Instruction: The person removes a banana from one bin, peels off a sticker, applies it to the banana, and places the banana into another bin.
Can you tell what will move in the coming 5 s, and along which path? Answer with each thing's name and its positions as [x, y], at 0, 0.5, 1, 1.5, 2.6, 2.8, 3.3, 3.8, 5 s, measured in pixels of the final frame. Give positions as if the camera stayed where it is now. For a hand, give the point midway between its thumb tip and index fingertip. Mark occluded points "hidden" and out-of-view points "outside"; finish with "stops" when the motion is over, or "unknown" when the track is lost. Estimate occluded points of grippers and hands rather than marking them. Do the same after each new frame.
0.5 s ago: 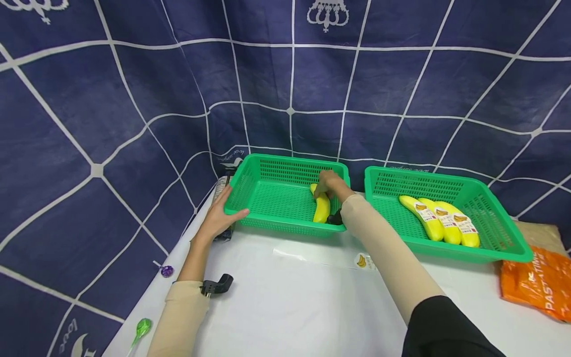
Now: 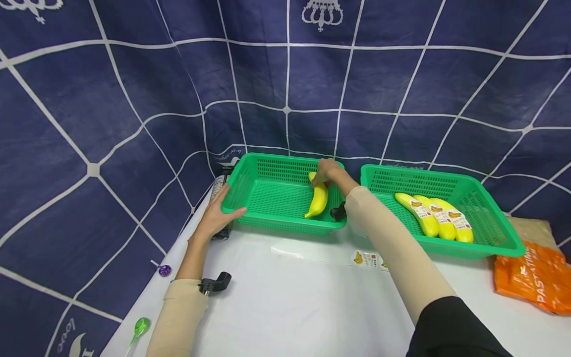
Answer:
yellow banana: [320, 196] [326, 189] [339, 191] [359, 220] [371, 304] [370, 310] stops
right hand: [315, 183] [321, 175] [335, 176] [354, 206] [360, 282] [360, 290] stops

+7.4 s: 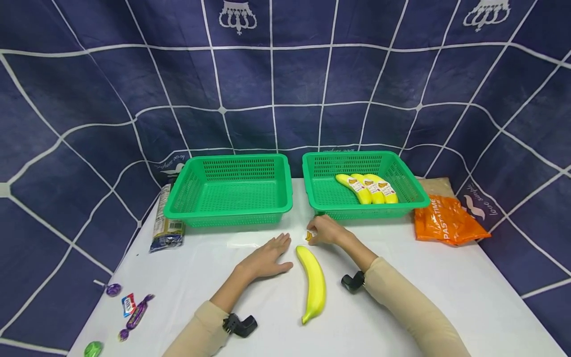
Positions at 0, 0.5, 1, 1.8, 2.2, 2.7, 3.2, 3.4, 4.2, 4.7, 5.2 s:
white sticker with banana picture: [310, 237] [310, 236] [311, 237] [327, 236] [327, 238] [323, 246] [320, 257] [317, 264] [314, 271] stops
left hand: [288, 254] [288, 254] [288, 254] [287, 253] [288, 252] [301, 269] [306, 275] [306, 275] [305, 268] [305, 268] unknown
right hand: [306, 240] [308, 236] [311, 235] [326, 231] [329, 234] [327, 242] [324, 254] [320, 260] [316, 268] stops

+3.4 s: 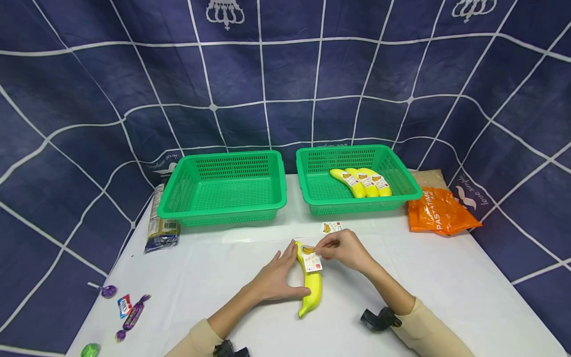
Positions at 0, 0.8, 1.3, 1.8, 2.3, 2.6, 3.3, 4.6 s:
right hand: [314, 255] [311, 263] [309, 265] [310, 263] [311, 271] [306, 260] stops

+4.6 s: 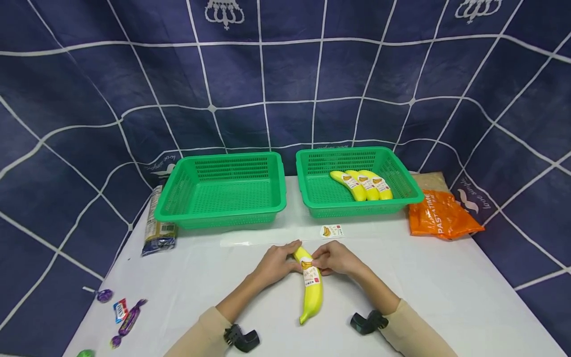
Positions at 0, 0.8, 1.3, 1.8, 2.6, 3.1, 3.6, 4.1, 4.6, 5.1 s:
yellow banana: [313, 283] [313, 283] [313, 283] [313, 283] [313, 284] [313, 284] [315, 281] [348, 254] [364, 207] [347, 174]
white sticker with banana picture: [310, 272] [309, 271] [309, 270] [309, 270] [309, 271] [308, 272] [312, 269] [341, 242] [356, 197] [342, 167]
left hand: [300, 258] [281, 265] [281, 265] [299, 232] [311, 184] [312, 186] unknown
right hand: [309, 266] [309, 265] [307, 273] [307, 273] [306, 275] [305, 274] [308, 272] [339, 245] [355, 195] [340, 164]

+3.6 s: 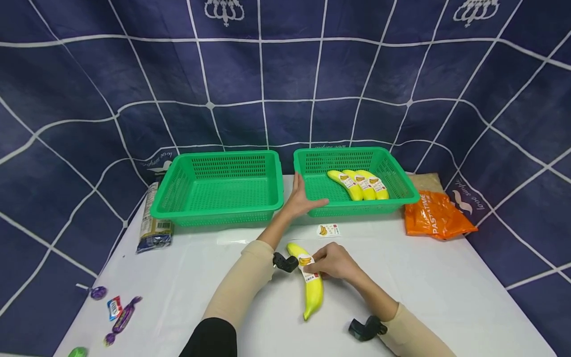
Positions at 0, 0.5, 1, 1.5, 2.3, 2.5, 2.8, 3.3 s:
yellow banana: [312, 280] [345, 253] [362, 207] [345, 173] [340, 183] [341, 185] [338, 188] [337, 189]
white sticker with banana picture: [309, 268] [339, 241] [354, 196] [340, 166] [336, 177] [337, 179] [335, 185] [335, 185]
right hand: [305, 271] [336, 244] [352, 195] [338, 164] [336, 178] [337, 182] [337, 186] [336, 186]

